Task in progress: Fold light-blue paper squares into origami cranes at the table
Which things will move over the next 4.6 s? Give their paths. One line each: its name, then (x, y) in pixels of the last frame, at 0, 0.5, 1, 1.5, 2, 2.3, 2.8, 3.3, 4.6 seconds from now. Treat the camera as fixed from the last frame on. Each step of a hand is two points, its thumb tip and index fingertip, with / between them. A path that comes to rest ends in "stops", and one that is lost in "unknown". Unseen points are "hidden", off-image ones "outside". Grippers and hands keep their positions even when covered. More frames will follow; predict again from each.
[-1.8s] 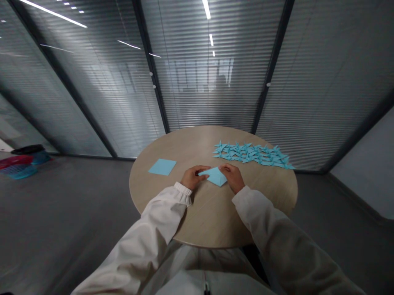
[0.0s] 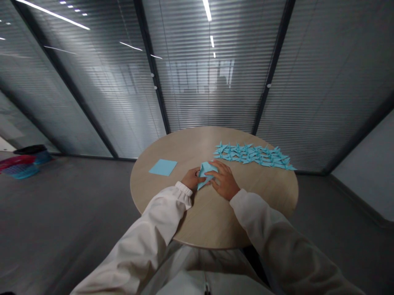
partly folded light-blue origami paper: (206, 173) (205, 168) (206, 165) (206, 164) (208, 164) (208, 165) (208, 164) (211, 171) (211, 173)
left hand: (210, 181)/(208, 175) (205, 168)/(203, 171) (202, 166)/(208, 165) (200, 165)/(207, 166) (212, 174)/(207, 175) (214, 175)/(202, 180) (211, 174)/(207, 177) (211, 175)/(207, 177) (206, 171)/(205, 172)
right hand: (212, 180)/(206, 175) (214, 177)/(211, 178) (206, 183)/(204, 182) (212, 175)/(212, 177) (214, 173)/(214, 176) (213, 173)/(214, 176) (213, 173)/(215, 176) (211, 178)/(213, 167) (209, 180)/(209, 175)

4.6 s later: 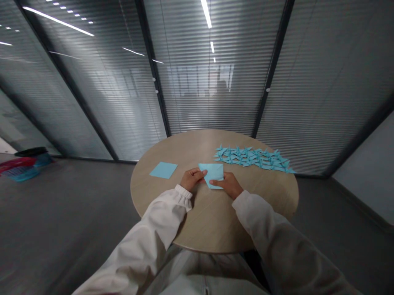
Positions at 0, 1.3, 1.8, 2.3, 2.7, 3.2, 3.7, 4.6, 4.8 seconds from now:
left hand: (208, 173)/(206, 174) (202, 168)/(201, 169) (201, 168)/(200, 169) unknown

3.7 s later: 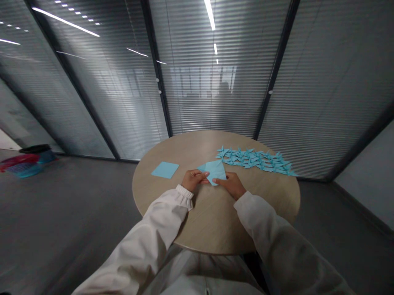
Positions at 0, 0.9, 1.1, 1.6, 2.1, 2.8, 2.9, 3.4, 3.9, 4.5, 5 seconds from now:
left hand: (210, 175)/(206, 178) (211, 176)/(206, 181) (212, 177)/(208, 182) (214, 178)/(212, 185) (213, 176)/(209, 186) (207, 171)/(201, 179) (207, 171)/(201, 179) (209, 172)/(208, 179) (210, 174)/(207, 181) (210, 174)/(208, 179) (211, 175)/(209, 178)

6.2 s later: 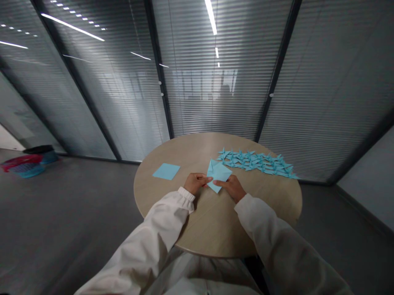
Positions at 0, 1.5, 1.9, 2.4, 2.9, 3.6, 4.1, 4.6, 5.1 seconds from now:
partly folded light-blue origami paper: (218, 174) (214, 180) (213, 182) (210, 185) (213, 180) (209, 182) (210, 182) (207, 181) (207, 181)
left hand: (213, 179)/(208, 185) (210, 174)/(209, 180) (208, 172)/(208, 178) (204, 168)/(207, 175) (208, 173)/(207, 177) (206, 169)/(209, 175) (209, 172)/(210, 176) (205, 168)/(209, 170) (207, 167)/(210, 168)
right hand: (215, 182)/(213, 178) (212, 189)/(209, 181) (211, 193)/(208, 186) (210, 194)/(208, 188) (219, 175)/(220, 179) (219, 178)/(212, 173) (220, 176)/(215, 170) (216, 182)/(208, 177) (215, 183)/(207, 177)

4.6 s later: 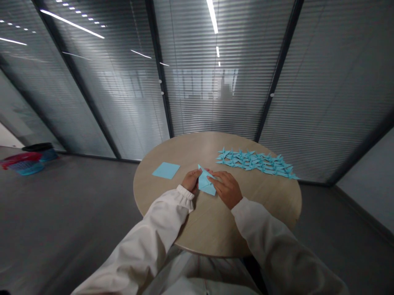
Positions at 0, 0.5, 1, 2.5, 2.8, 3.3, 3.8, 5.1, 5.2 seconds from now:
partly folded light-blue origami paper: (206, 182) (206, 182) (208, 185) (208, 188) (208, 189) stops
left hand: (205, 169)/(208, 171) (206, 168)/(209, 168) (210, 175)/(211, 171) (212, 177)/(213, 178) (211, 175)/(211, 177) (210, 175)/(207, 178) stops
right hand: (215, 183)/(207, 178) (214, 184)/(206, 178) (211, 182)/(212, 186) (208, 187)/(209, 190) (208, 189)/(209, 191) (206, 191)/(208, 193) stops

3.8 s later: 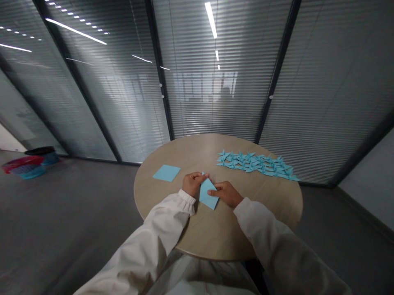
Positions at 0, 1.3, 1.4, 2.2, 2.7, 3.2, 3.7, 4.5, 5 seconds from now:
left hand: (210, 175)/(207, 180) (211, 177)/(210, 181) (209, 175)/(208, 181) (212, 178)/(211, 182) (214, 181)/(207, 184) (214, 184)/(208, 183) (213, 183)/(209, 182) (210, 177)/(206, 176) (210, 177)/(201, 173)
right hand: (208, 194)/(211, 197) (208, 194)/(209, 196) (208, 195)/(210, 197) (209, 193)/(211, 196) (208, 194)/(209, 195) (210, 187)/(213, 195) (211, 186)/(214, 195) (214, 184)/(217, 193) (215, 182)/(214, 187)

